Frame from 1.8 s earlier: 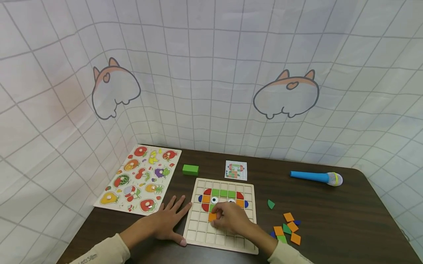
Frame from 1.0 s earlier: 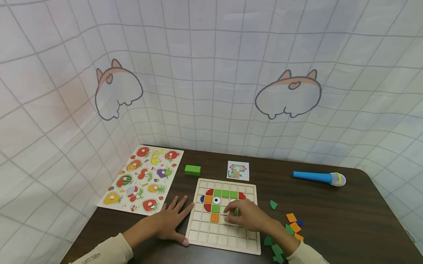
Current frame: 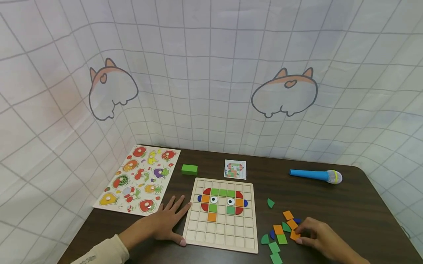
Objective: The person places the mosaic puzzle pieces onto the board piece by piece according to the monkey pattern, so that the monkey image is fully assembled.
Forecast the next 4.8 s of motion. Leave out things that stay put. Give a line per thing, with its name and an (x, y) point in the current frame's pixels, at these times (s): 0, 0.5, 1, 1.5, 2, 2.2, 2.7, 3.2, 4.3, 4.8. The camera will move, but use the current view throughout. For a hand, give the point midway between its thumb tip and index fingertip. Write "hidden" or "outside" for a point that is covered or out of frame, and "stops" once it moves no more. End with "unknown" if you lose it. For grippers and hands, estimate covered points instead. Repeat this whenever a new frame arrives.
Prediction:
orange square tile: (295, 235) (296, 236) (273, 220) (234, 219) (222, 218) stops
right hand: (291, 232) (289, 232) (267, 217) (232, 216) (221, 216) (220, 216) (227, 213) (276, 215) (285, 220) (284, 221)

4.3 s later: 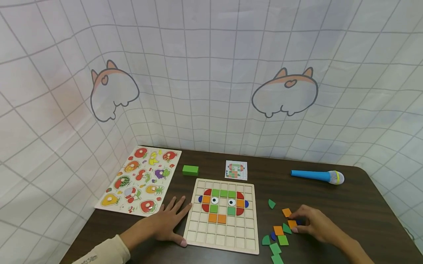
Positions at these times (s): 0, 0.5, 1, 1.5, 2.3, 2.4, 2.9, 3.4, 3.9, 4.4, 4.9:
orange square tile: (292, 224) (292, 225) (293, 225) (285, 216) (237, 224) (234, 225) (223, 228) stops
right hand: (286, 221) (285, 222) (284, 221) (275, 213) (231, 222) (228, 223) (219, 225) (219, 226) (219, 226) (242, 213) (278, 206)

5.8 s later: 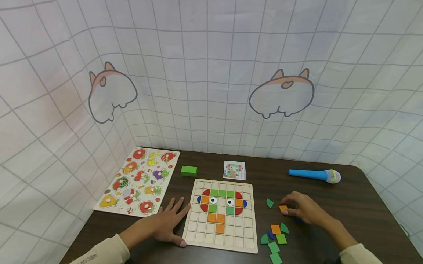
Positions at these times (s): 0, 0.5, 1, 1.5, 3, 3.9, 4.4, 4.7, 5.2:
orange square tile: (284, 209) (284, 209) (284, 209) (273, 208) (219, 239) stops
right hand: (278, 206) (278, 206) (276, 206) (265, 205) (217, 237) (220, 234) (249, 219) (269, 220) (274, 234)

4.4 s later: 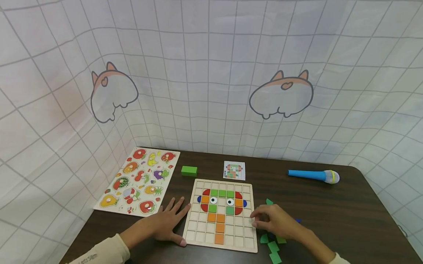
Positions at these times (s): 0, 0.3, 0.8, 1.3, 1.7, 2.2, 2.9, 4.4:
green square tile: (273, 247) (273, 247) (273, 247) (273, 247) (272, 243) (273, 242) (257, 231) (210, 227)
right hand: (249, 218) (269, 220) (273, 233) (267, 241) (266, 240) (265, 240) (248, 229) (209, 224)

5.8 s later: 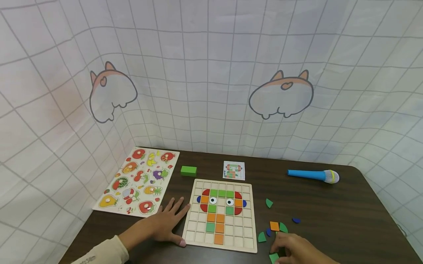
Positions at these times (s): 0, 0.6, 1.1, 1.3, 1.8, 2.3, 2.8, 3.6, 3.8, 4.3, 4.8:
green square tile: (274, 258) (275, 258) (253, 245) (240, 240) (215, 233) (209, 237) stops
right hand: (269, 254) (267, 253) (244, 242) (232, 238) (212, 230) (207, 234) (206, 233) (212, 229) (228, 217) (263, 198) (263, 201)

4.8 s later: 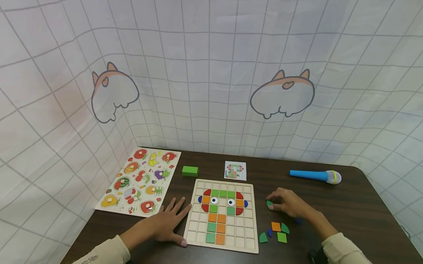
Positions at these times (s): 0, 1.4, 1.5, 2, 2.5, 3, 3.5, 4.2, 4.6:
green quarter-circle tile: (270, 204) (242, 217) (240, 218) (232, 224) (231, 229) stops
right hand: (265, 201) (236, 216) (234, 216) (229, 221) (229, 225) (229, 228) (230, 228) (258, 214) (269, 220)

